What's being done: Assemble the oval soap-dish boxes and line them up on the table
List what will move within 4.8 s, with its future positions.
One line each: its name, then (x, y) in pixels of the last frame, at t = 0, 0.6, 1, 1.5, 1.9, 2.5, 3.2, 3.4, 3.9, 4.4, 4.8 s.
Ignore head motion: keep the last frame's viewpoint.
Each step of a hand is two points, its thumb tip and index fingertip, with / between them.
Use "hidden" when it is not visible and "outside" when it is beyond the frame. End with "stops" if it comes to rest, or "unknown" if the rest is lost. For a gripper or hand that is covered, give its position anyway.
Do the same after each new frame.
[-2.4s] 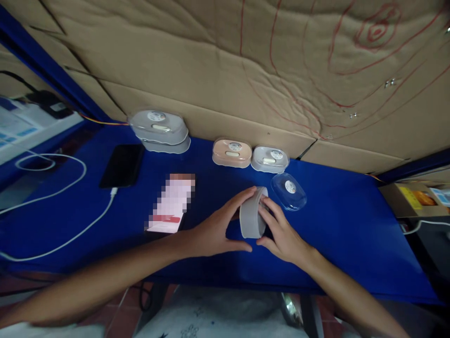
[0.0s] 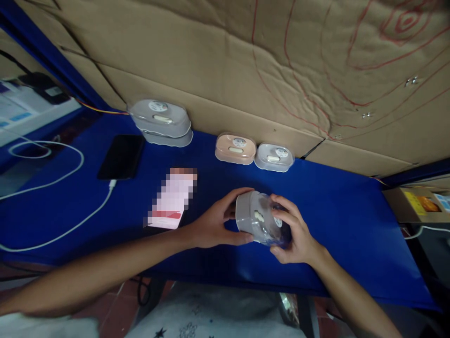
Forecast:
gray oval soap dish: (255, 218) (258, 215) (278, 197) (308, 168) (303, 167) stops
clear oval lid with sticker: (269, 220) (266, 214) (280, 192) (311, 164) (304, 163) stops
peach oval soap dish shell: (236, 150) (236, 150) (240, 152) (265, 219) (258, 217) (250, 212) (253, 214) (255, 211) (255, 203) (256, 209) (270, 196)
clear oval lid with sticker: (236, 146) (236, 146) (241, 146) (267, 214) (260, 213) (263, 208) (268, 208) (271, 207) (278, 198) (269, 206) (283, 191)
left hand: (253, 245)/(256, 194) (254, 232)/(255, 187) (242, 176)/(243, 154) (248, 231)/(264, 221) (245, 232)/(255, 194) (251, 217)/(242, 183) (249, 211)/(255, 192) (248, 207)/(253, 188) (249, 210)/(247, 185) (253, 226)/(251, 187) (248, 219)/(247, 186)
right hand: (267, 248)/(270, 213) (262, 244)/(266, 201) (286, 211)/(283, 188) (314, 182)/(320, 163) (255, 247)/(251, 208) (268, 230)/(270, 190) (259, 236)/(266, 193) (262, 232)/(270, 192) (264, 222)/(278, 187) (260, 239)/(269, 195) (271, 218)/(284, 186)

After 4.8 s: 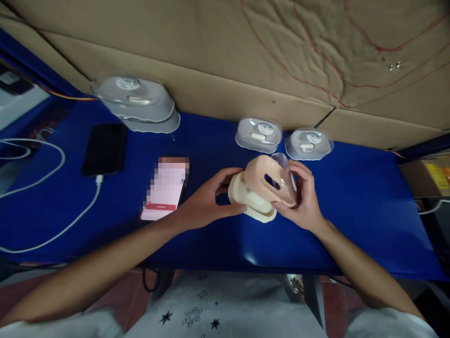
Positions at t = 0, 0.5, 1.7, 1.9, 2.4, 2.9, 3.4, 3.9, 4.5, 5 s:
peach oval soap dish shell: (269, 181) (258, 195) (285, 167) (278, 178) (248, 198) (245, 199) (247, 217) (255, 200) (256, 200) (265, 204)
clear oval lid with sticker: (285, 176) (272, 190) (298, 163) (297, 175) (297, 175) (280, 194) (257, 216) (259, 198) (259, 198) (268, 203)
cream oval soap dish base: (250, 200) (253, 216) (250, 198) (249, 194) (244, 204) hidden hidden hidden hidden hidden
left hand: (247, 207)/(244, 171) (243, 210)/(246, 170) (249, 221)/(239, 172) (249, 216)/(232, 165) (254, 227)/(236, 167) (254, 223)/(236, 169) (257, 255)/(252, 185) (246, 215)/(244, 175) (247, 216)/(247, 176) (245, 216)/(253, 183)
right hand: (272, 205)/(287, 169) (266, 222)/(272, 177) (292, 184)/(289, 177) (287, 197)/(281, 191) (272, 225)/(257, 193) (298, 208)/(285, 166) (254, 258)/(266, 188) (256, 224)/(256, 184) (252, 219)/(253, 182) (263, 225)/(258, 191)

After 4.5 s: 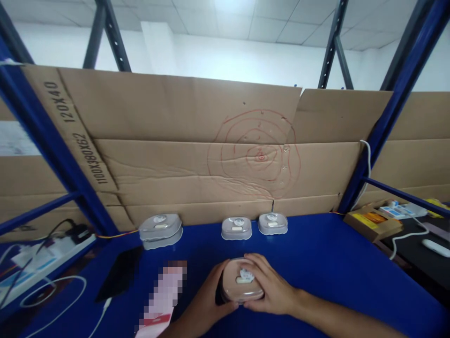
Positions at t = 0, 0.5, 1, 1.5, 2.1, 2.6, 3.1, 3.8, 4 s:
peach oval soap dish shell: (243, 281) (249, 283) (299, 246) (304, 226) (292, 225) (286, 220) stops
clear oval lid with sticker: (244, 277) (251, 279) (300, 241) (304, 222) (291, 221) (285, 217) stops
gray oval soap dish shell: (237, 229) (237, 229) (237, 229) (237, 229) (241, 255) (236, 264) (238, 265) (242, 257) (239, 263)
clear oval lid with sticker: (237, 224) (237, 224) (237, 224) (237, 224) (241, 251) (236, 258) (238, 259) (242, 246) (239, 255)
left hand: (238, 303)/(233, 261) (238, 305)/(239, 266) (225, 295)/(238, 266) (229, 243)/(235, 227) (226, 276)/(240, 257) (224, 282)/(233, 258) (230, 284)/(222, 245) (232, 289)/(221, 245) (233, 283)/(221, 245)
right hand: (247, 312)/(240, 266) (257, 315)/(243, 272) (306, 260)/(299, 238) (311, 237)/(309, 220) (299, 235)/(295, 219) (253, 298)/(243, 257) (249, 284)/(247, 261) (257, 260)/(256, 249) (254, 276)/(253, 255)

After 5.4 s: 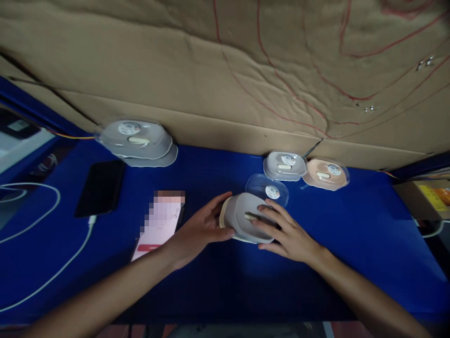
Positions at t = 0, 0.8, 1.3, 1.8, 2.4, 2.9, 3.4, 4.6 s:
gray oval soap dish shell: (250, 219) (243, 219) (232, 209) (241, 212) (243, 215) (236, 214) (231, 197) (243, 165)
clear oval lid with sticker: (267, 191) (267, 191) (265, 191) (268, 196) (250, 213) (239, 210) (232, 193) (244, 160)
left hand: (237, 230)/(234, 195) (229, 207)/(238, 201) (215, 195)/(229, 194) (222, 200)/(234, 191) (224, 207)/(239, 195) (218, 203)/(229, 197) (215, 193)/(222, 183) (238, 183)/(241, 159)
right hand: (260, 246)/(252, 223) (259, 244)/(248, 227) (269, 211)/(269, 189) (280, 218)/(279, 194) (262, 236)/(261, 217) (261, 242)/(260, 214) (264, 229)/(262, 207) (300, 193)/(297, 178)

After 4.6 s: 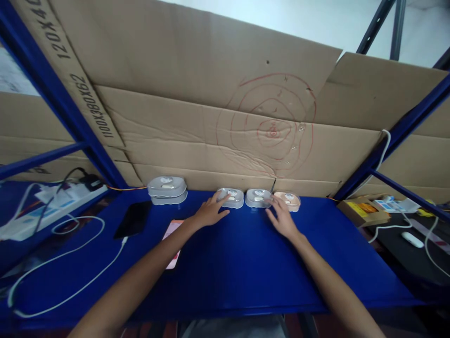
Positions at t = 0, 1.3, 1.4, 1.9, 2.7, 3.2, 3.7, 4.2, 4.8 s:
gray oval soap dish shell: (230, 199) (229, 200) (229, 200) (229, 200) (233, 212) (238, 231) (237, 233) stops
clear oval lid with sticker: (230, 195) (230, 196) (230, 196) (230, 196) (234, 208) (239, 225) (238, 225) (247, 210) (247, 205)
left hand: (227, 211)/(229, 196) (218, 223)/(221, 217) (218, 223)/(221, 217) (218, 225)/(222, 218) (229, 221)/(236, 208) (228, 240)/(231, 214) (227, 247)/(232, 216) (225, 256)/(229, 215) (230, 252)/(230, 216)
right hand: (267, 212)/(265, 203) (271, 213)/(271, 200) (270, 214)/(270, 201) (269, 216)/(268, 205) (264, 221)/(261, 209) (243, 244)/(239, 222) (244, 247)/(238, 226) (254, 224)/(253, 211) (242, 253)/(235, 240)

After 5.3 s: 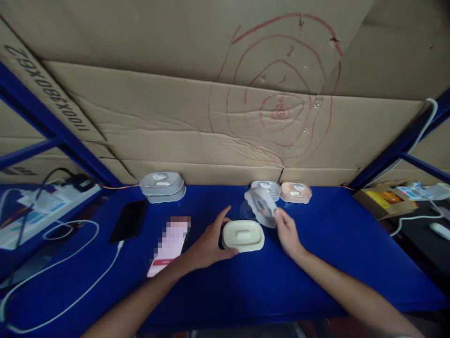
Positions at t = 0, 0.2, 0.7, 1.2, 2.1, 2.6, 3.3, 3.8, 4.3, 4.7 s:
gray oval soap dish shell: (261, 207) (269, 207) (241, 235) (227, 220) (230, 228) (233, 229) (230, 231) (231, 196) (229, 206) (310, 219)
clear oval lid with sticker: (249, 210) (249, 210) (249, 210) (249, 212) (233, 224) (231, 227) (233, 230) (231, 193) (229, 203) (312, 216)
cream oval soap dish base: (243, 236) (236, 230) (229, 234) hidden hidden hidden hidden hidden hidden hidden
left hand: (236, 250)/(230, 208) (232, 232)/(225, 205) (242, 254)/(233, 208) (223, 215)/(220, 205) (229, 223)/(227, 208) (232, 228)/(227, 206) (230, 234)/(227, 210) (232, 234)/(223, 204) (227, 225)/(226, 207) (238, 215)/(241, 198)
right hand: (275, 215)/(263, 211) (284, 211)/(269, 204) (250, 257)/(240, 238) (259, 228)/(254, 210) (246, 230)/(243, 215) (244, 244)/(244, 218) (236, 256)/(239, 222) (239, 205)/(231, 190) (239, 220)/(234, 203) (321, 230)/(319, 215)

